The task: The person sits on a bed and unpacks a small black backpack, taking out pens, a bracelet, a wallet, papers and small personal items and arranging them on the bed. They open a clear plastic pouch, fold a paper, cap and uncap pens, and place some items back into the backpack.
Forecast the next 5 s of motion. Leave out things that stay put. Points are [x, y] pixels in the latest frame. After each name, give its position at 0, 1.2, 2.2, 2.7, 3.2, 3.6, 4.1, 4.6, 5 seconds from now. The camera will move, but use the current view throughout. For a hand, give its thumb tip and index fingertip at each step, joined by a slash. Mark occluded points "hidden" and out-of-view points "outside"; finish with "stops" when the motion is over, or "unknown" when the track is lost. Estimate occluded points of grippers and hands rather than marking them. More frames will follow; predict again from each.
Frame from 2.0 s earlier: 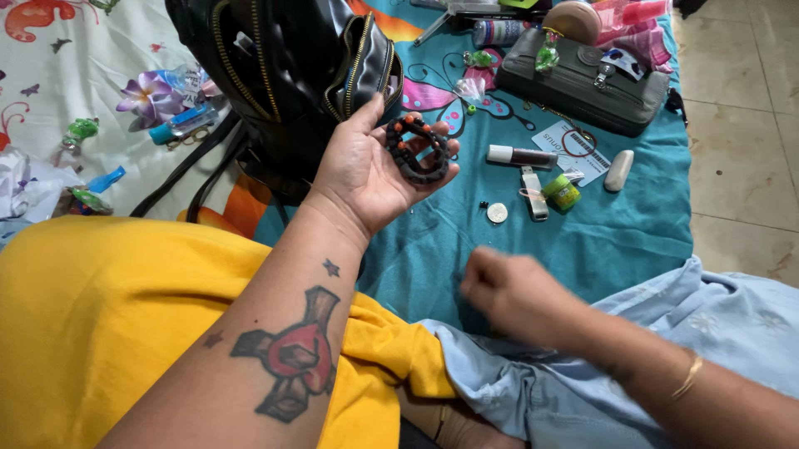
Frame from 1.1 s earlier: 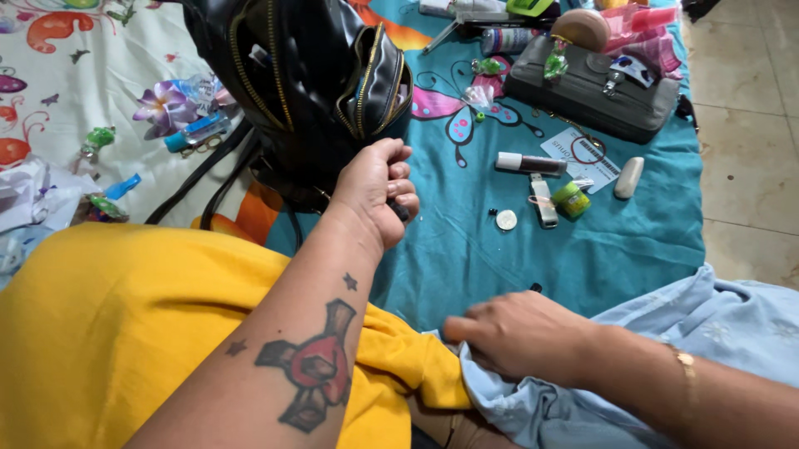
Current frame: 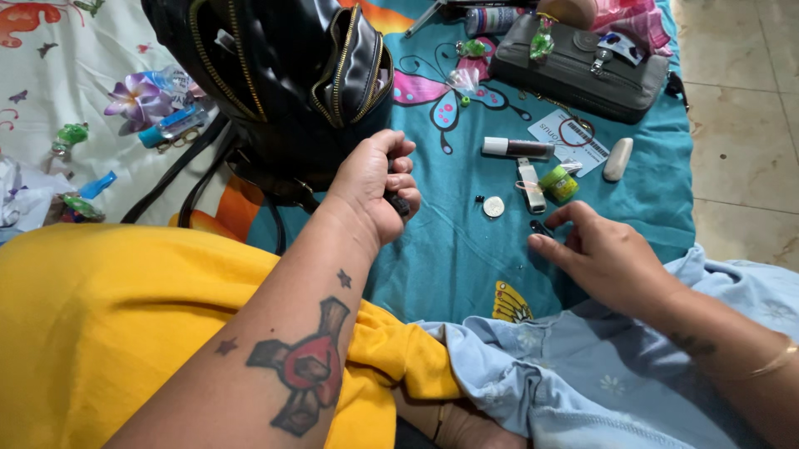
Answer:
black and orange beaded bracelets: [396, 201] [460, 178] [439, 106] [429, 73] hidden hidden hidden hidden hidden
black backpack with gold zippers: [281, 81] [281, 81] [281, 81] [242, 72] [250, 90] [244, 96] [258, 91] [263, 86] [259, 76]
left hand: [401, 131]/[403, 145] [449, 119]/[467, 146] [491, 72]/[534, 112] [373, 78]/[353, 40] [349, 80]/[348, 64] [340, 52]/[344, 44] [389, 79]/[384, 64] [376, 96]/[373, 101] [382, 119]/[375, 100]
right hand: [536, 239]/[557, 226] [539, 167]/[538, 169] [487, 97]/[469, 113] [426, 32]/[412, 52] [369, 44]/[360, 48] [365, 64]/[355, 63] [373, 39]/[359, 54] [384, 78]/[393, 76] [401, 93]/[398, 85]

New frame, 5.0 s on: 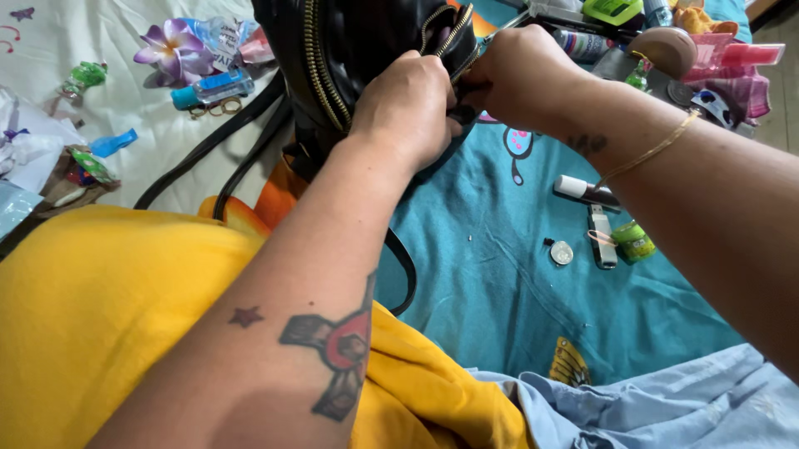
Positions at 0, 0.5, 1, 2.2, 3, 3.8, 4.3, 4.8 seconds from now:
black backpack with gold zippers: [350, 65] [353, 66] [352, 77] [365, 94] [401, 90] stops
gold chain bracelet: hidden hidden hidden hidden hidden [674, 186] [643, 176] [616, 167]
left hand: [452, 131]/[448, 107] [455, 91]/[452, 68] [462, 72]/[451, 46] [465, 108]/[486, 18] [497, 211]/[528, 172] [600, 192]/[637, 210] [564, 173]/[589, 189] [567, 185]/[578, 204]
right hand: [472, 103]/[468, 91] [464, 108]/[459, 92] [481, 103]/[474, 94] [536, 128]/[534, 112] [636, 164]/[646, 164] [700, 174]/[675, 171] [635, 197]/[614, 185] [677, 158]/[668, 142]

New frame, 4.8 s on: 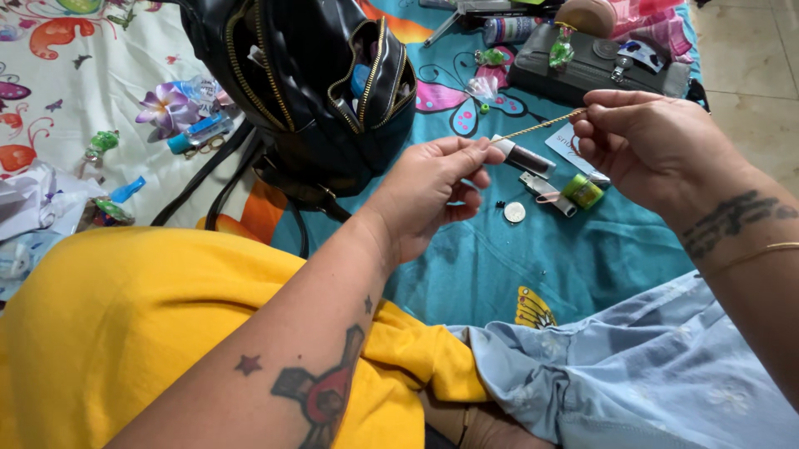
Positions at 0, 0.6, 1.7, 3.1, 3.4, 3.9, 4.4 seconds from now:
gold chain bracelet: [539, 126] [551, 169] [411, 226] hidden hidden hidden hidden
left hand: [486, 147]/[502, 161] [524, 199]/[528, 201] [507, 174]/[499, 171] [400, 111]/[414, 131] [226, 117]/[219, 141] [80, 113]/[135, 134] unknown
right hand: [598, 107]/[590, 96] [583, 100]/[575, 93] [434, 207]/[427, 207] [433, 134]/[427, 102] [497, 149]/[491, 134] [495, 168]/[488, 160] [595, 157]/[588, 146]

